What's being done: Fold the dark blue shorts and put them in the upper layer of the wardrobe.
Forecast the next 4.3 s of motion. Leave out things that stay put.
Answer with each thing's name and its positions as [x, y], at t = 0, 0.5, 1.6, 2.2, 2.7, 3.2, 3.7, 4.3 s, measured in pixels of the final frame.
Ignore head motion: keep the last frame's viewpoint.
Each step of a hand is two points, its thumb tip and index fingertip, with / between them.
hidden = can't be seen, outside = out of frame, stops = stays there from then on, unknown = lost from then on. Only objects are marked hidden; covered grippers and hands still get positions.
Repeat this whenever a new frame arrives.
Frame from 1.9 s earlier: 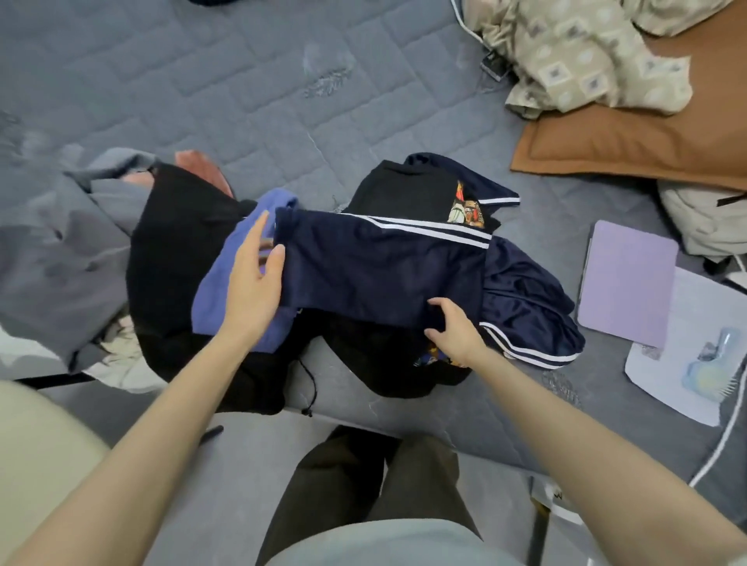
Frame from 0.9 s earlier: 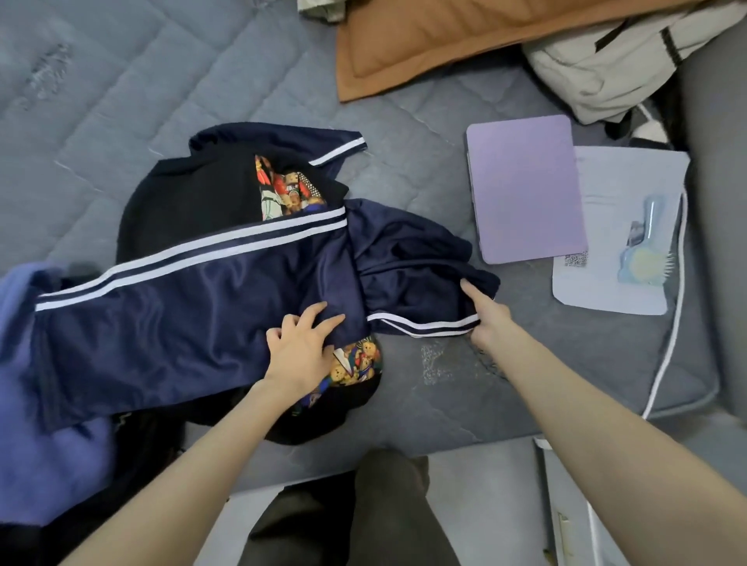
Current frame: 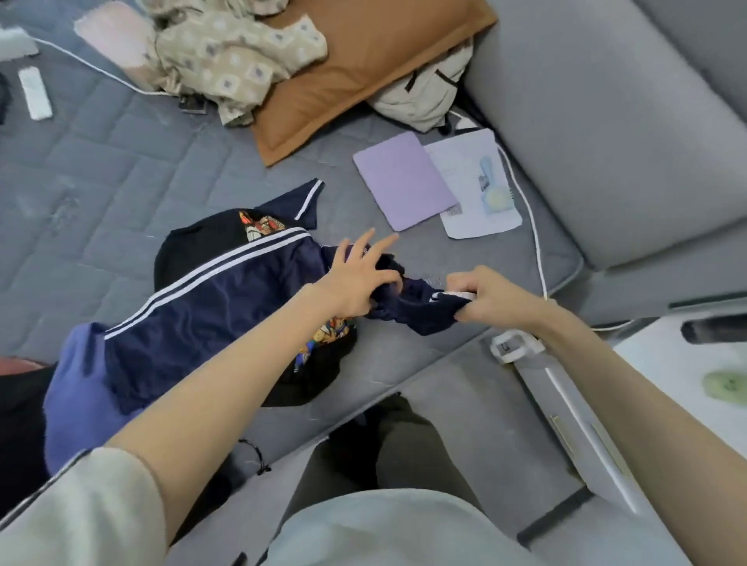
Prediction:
dark blue pants with white stripes: [286, 280] [348, 316] outside outside outside outside outside outside
left hand: [366, 299]/[396, 285] [403, 346]/[406, 306] outside unknown
right hand: [458, 318]/[464, 315] [564, 309]/[565, 296] outside outside unknown

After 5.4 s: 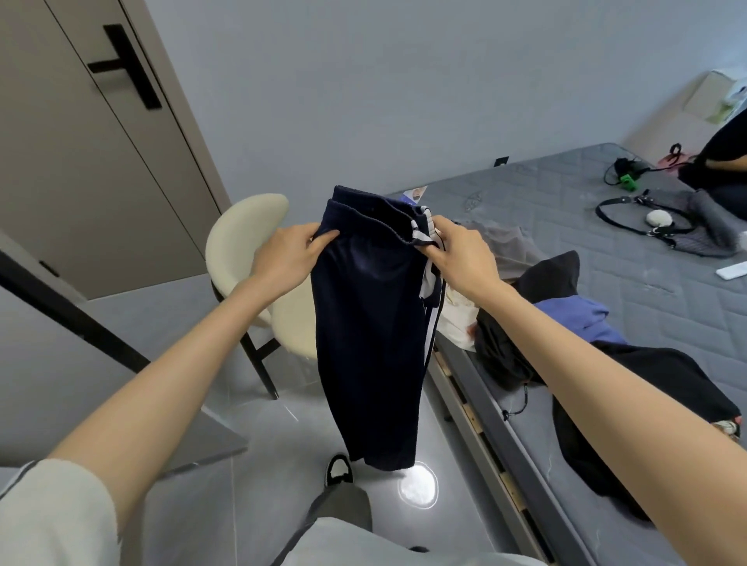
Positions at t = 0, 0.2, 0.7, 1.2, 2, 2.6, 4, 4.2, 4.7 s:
dark blue pants with white stripes: [376, 327] [353, 282] [325, 219] [333, 235] [346, 275] [347, 278] [344, 282] [338, 269] [339, 277]
left hand: [334, 226]/[318, 256] [313, 187]/[319, 206] [297, 155]/[302, 156] [303, 198]/[314, 192] [337, 267]/[330, 255] [328, 255]/[323, 254] [314, 261]/[317, 260] [304, 245]/[309, 243] [305, 269]/[315, 265]
right hand: [417, 238]/[429, 242] [390, 197]/[384, 188] [353, 158]/[348, 152] [360, 194]/[350, 187] [366, 255]/[358, 248] [358, 247]/[366, 245] [358, 251]/[356, 247] [354, 234]/[351, 230] [366, 260]/[357, 253]

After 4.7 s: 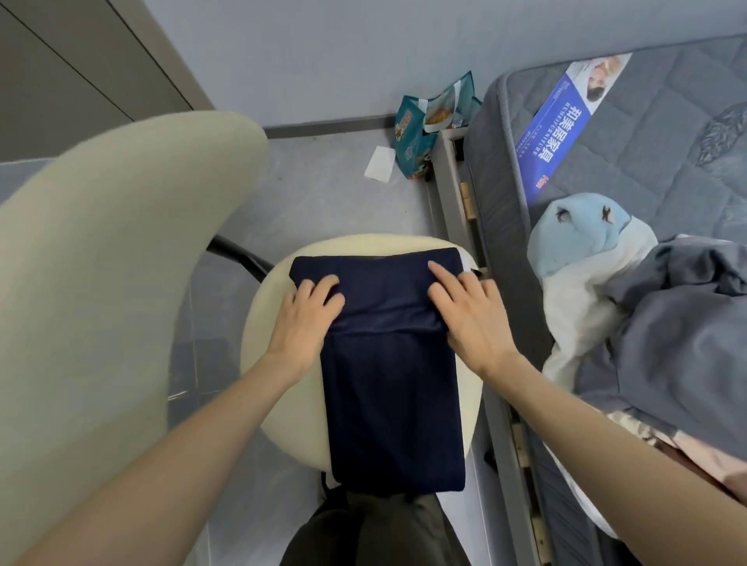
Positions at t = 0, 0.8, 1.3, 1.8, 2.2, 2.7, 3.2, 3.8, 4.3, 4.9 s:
dark blue pants with white stripes: [388, 364] [392, 372] [391, 370] [388, 356] [392, 379] [393, 382] [392, 378] [404, 339] [406, 374] [408, 369]
left hand: [308, 316]/[333, 302] [374, 329]/[378, 297] [370, 318]/[350, 275] [352, 261]/[350, 252] [338, 326]/[367, 282] [354, 333]/[361, 311] [359, 333]/[350, 297] [336, 299]/[366, 256] [366, 424]/[363, 400] [371, 339]/[324, 341]
right hand: [460, 322]/[442, 298] [431, 350]/[412, 292] [418, 316]/[420, 277] [437, 264]/[426, 241] [446, 331]/[424, 300] [433, 333]/[422, 308] [433, 324]/[431, 298] [452, 295]/[440, 246] [453, 416]/[444, 395] [433, 330]/[474, 328]

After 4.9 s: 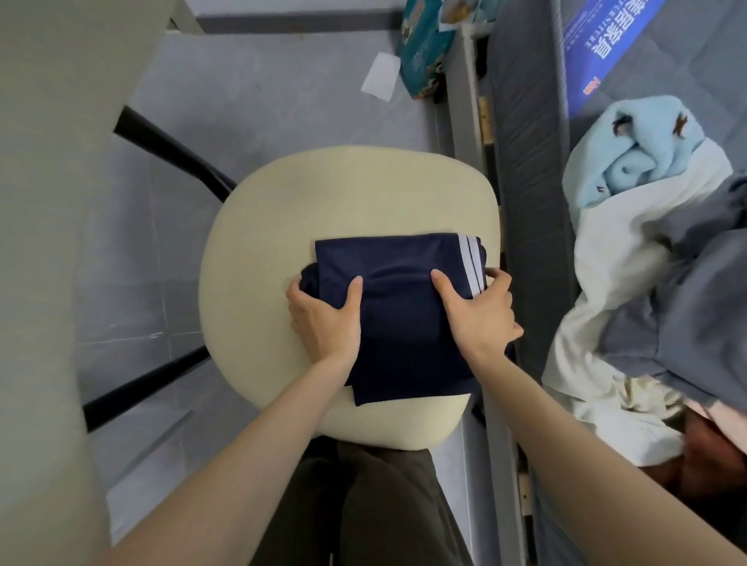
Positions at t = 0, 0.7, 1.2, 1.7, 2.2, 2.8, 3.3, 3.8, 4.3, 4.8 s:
dark blue pants with white stripes: [403, 315] [373, 363] outside outside hidden hidden hidden hidden hidden hidden
left hand: [359, 277]/[301, 278] [316, 327]/[295, 314] outside unknown
right hand: [436, 270]/[485, 270] [412, 337]/[433, 322] outside unknown

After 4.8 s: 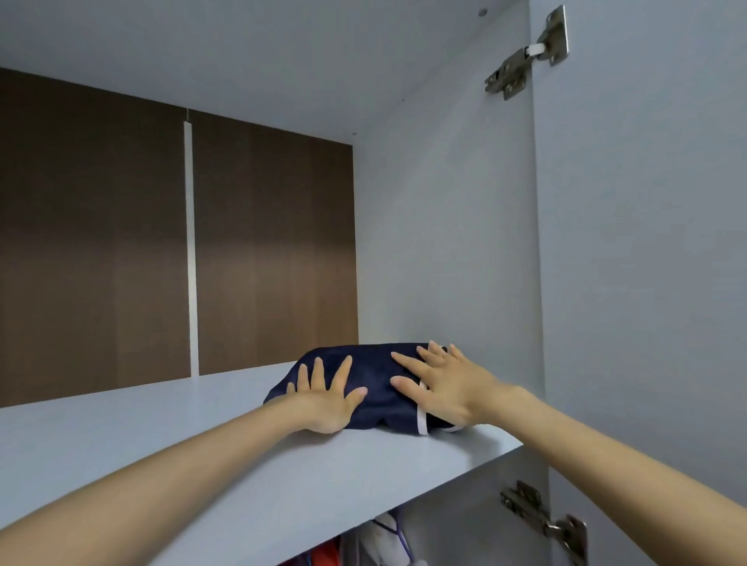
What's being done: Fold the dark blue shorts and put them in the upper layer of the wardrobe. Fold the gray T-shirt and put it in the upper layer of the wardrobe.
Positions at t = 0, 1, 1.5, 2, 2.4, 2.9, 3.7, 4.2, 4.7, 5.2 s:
dark blue pants with white stripes: [371, 385] [404, 373] [396, 368] [396, 368] [396, 368] hidden hidden hidden hidden hidden
left hand: [358, 388]/[344, 357] [362, 354]/[370, 331] [490, 319]/[492, 277] outside unknown
right hand: [398, 375]/[396, 349] [437, 395]/[429, 362] [597, 367]/[571, 361] outside unknown

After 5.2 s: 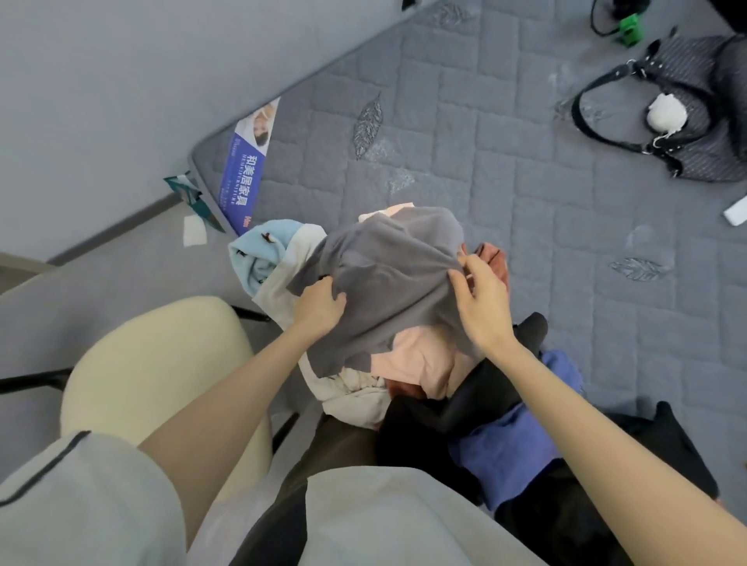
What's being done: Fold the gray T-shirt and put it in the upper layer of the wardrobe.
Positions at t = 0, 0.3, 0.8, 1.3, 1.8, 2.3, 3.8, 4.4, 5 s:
gray printed T-shirt: [385, 286] [348, 313] outside outside outside outside outside outside outside
left hand: [341, 289]/[334, 291] [273, 298]/[286, 296] outside unknown
right hand: [452, 270]/[450, 281] [435, 262]/[424, 272] outside unknown

